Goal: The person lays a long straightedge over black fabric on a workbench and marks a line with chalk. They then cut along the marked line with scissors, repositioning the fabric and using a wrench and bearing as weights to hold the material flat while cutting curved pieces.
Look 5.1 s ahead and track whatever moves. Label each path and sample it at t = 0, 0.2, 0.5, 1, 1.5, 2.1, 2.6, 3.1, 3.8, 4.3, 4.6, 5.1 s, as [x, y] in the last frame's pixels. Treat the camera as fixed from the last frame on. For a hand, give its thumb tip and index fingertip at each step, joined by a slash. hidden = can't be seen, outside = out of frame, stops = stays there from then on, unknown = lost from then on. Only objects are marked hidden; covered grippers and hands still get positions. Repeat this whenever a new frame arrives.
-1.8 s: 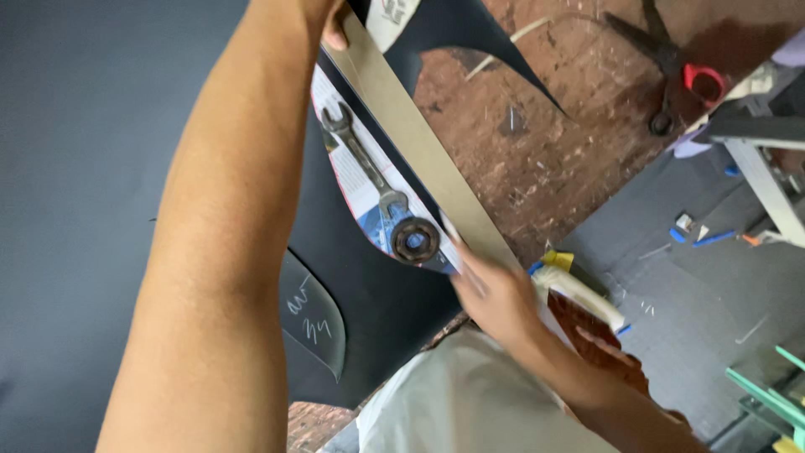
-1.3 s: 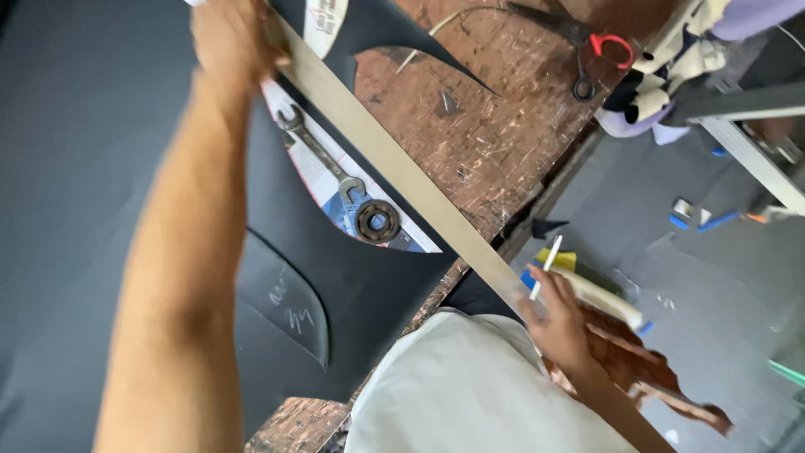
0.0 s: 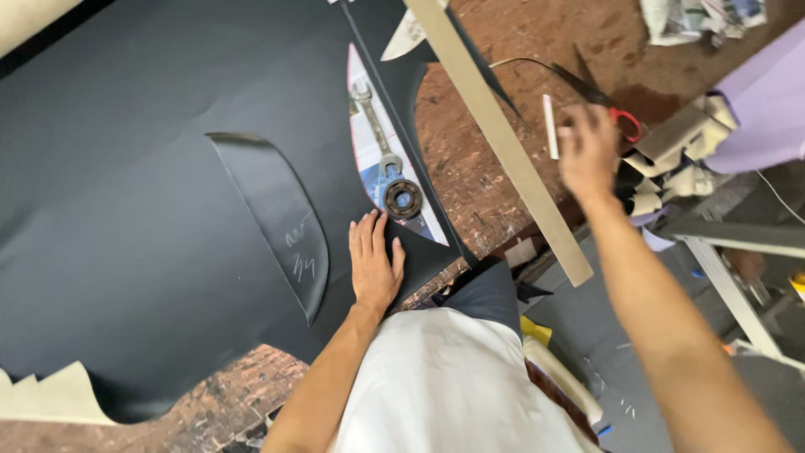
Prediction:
white chalk pencil: [550, 126] [550, 126] [550, 126] [550, 126] [550, 126] [550, 126] [550, 126] [550, 126] [582, 119] [593, 147] [598, 142] [597, 215]
scissors with red and black handles: [604, 103] [603, 108] [603, 130] [529, 286] [490, 322] [480, 308] [497, 296] [548, 137] [561, 132] stops
left hand: [396, 240]/[382, 215] [406, 235]/[382, 207] [434, 234]/[409, 181] [436, 244]/[405, 178] [433, 243]/[403, 188] [432, 245]/[401, 184] [432, 243]/[400, 184] [433, 243]/[401, 182] stops
right hand: [561, 131]/[566, 107] [591, 138]/[607, 109] [595, 166]/[618, 122] [522, 302]/[518, 277] [493, 365]/[488, 352] [478, 357]/[477, 343] [495, 342]/[498, 321] [537, 162]/[545, 130] [572, 142]/[573, 102] [567, 155]/[579, 135] [574, 130]/[579, 114] [575, 188]/[585, 193]

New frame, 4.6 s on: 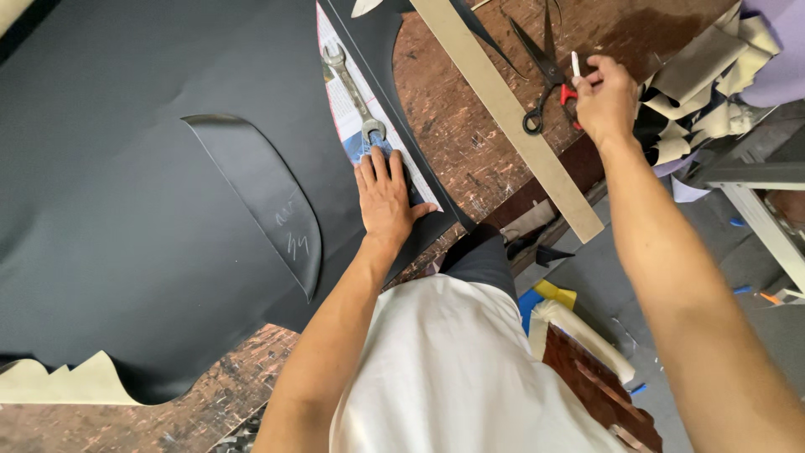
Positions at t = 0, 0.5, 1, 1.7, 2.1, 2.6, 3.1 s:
long beige straightedge: [474, 65] [474, 65] [491, 133] [434, 145] stops
white chalk pencil: [577, 73] [591, 160] [562, 252] [531, 280] stops
left hand: [435, 210]/[393, 151] [440, 210]/[397, 152] [429, 180]/[397, 152] [401, 108]/[367, 38] stops
right hand: [577, 73]/[582, 54] [583, 139]/[595, 143] [554, 243]/[551, 268] [519, 272]/[525, 289] [519, 273]/[525, 287] [520, 271]/[527, 287] [517, 271]/[521, 281]

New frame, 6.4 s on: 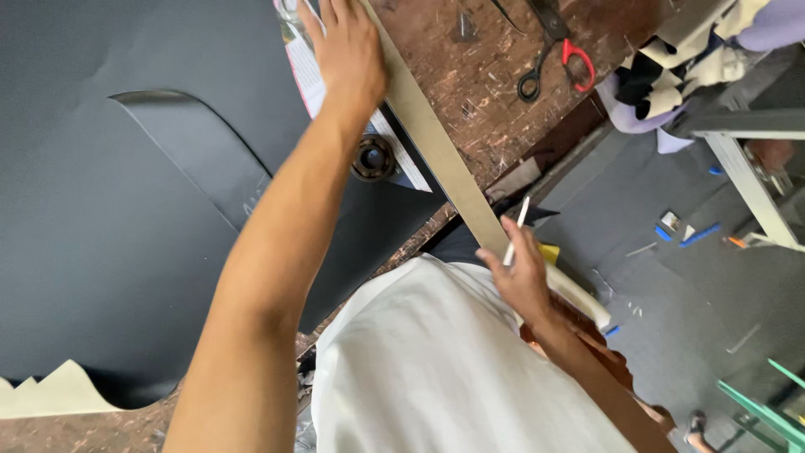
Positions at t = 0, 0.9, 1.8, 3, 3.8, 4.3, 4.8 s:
long beige straightedge: [418, 120] outside outside stops
white chalk pencil: [516, 232] [648, 14] outside hidden hidden hidden hidden
scissors with red and black handles: [553, 26] [553, 26] [555, 41] [422, 155] [363, 126] [495, 199] [480, 248]
round metal ball bearing: [371, 157] hidden [394, 172] [392, 169] [387, 140] [374, 144] [374, 144]
left hand: [370, 65]/outside [415, 185]/[366, 129] [416, 197]/[397, 143] [362, 174]/[342, 145] [421, 211]/[416, 180] [424, 223]/[431, 185] [418, 224]/[427, 185]
right hand: [483, 252]/[503, 218] [595, 55]/outside [549, 78]/[566, 32] [449, 197]/[452, 148] [395, 163]/[389, 102] [505, 245]/[503, 223] [496, 304]/[490, 288]

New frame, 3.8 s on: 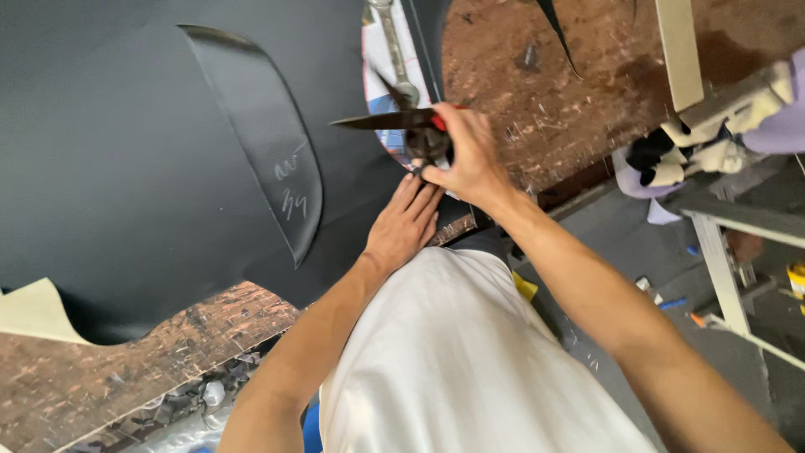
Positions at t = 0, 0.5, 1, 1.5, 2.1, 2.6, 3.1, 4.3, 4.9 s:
scissors with red and black handles: [415, 120] [513, 221] [482, 266] [483, 272] [485, 270] [485, 267] [482, 260] [479, 250] [476, 237]
right hand: [424, 164]/[437, 104] [506, 267]/[508, 247] [482, 323]/[479, 306] [479, 327]/[474, 314] [473, 317]/[478, 300] [471, 317]/[480, 301] [469, 311]/[478, 295] [464, 297]/[475, 283] [459, 286]/[474, 275]

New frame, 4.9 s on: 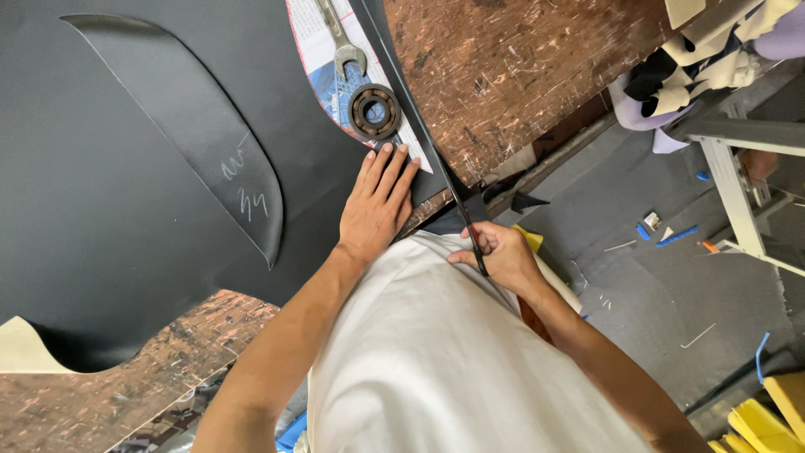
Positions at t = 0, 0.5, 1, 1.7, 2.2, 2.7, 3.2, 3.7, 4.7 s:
scissors with red and black handles: [460, 206] [459, 200] [460, 199] [458, 192] [455, 185] [453, 178] [452, 172] [449, 165] [440, 139]
left hand: [408, 195]/[417, 158] [409, 194]/[416, 158] [410, 194]/[415, 159] [407, 157]/[391, 91] [408, 157]/[387, 99] [409, 157]/[387, 103] stops
right hand: [451, 258]/[466, 244] [450, 253]/[465, 240] [451, 250]/[463, 236] [449, 245]/[463, 232] [446, 235]/[459, 222] [444, 229]/[457, 214] [440, 222]/[452, 207] [439, 215]/[449, 202] [427, 188]/[436, 177]

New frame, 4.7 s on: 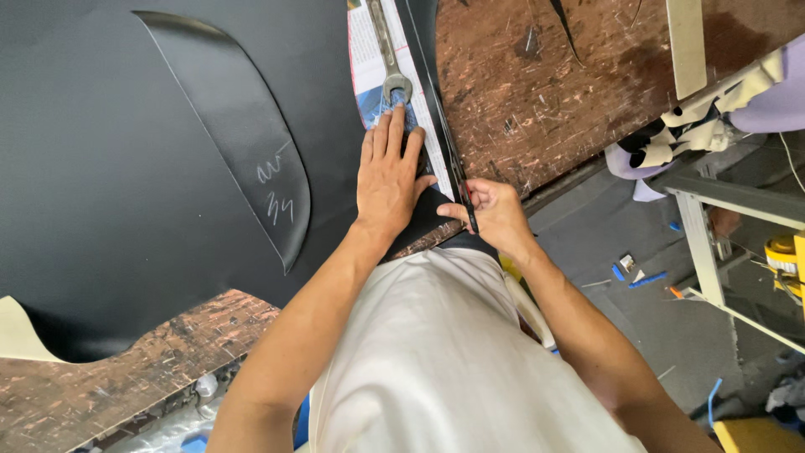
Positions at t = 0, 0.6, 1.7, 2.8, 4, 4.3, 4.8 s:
scissors with red and black handles: [458, 166] [453, 150] [443, 107] [431, 61] outside outside [432, 59]
right hand: [441, 211]/[449, 200] [436, 192]/[443, 183] [426, 149]/[437, 144] [411, 99]/[424, 95] [396, 44]/[410, 42] [388, 25]/[404, 22] [416, 100]/[428, 97]

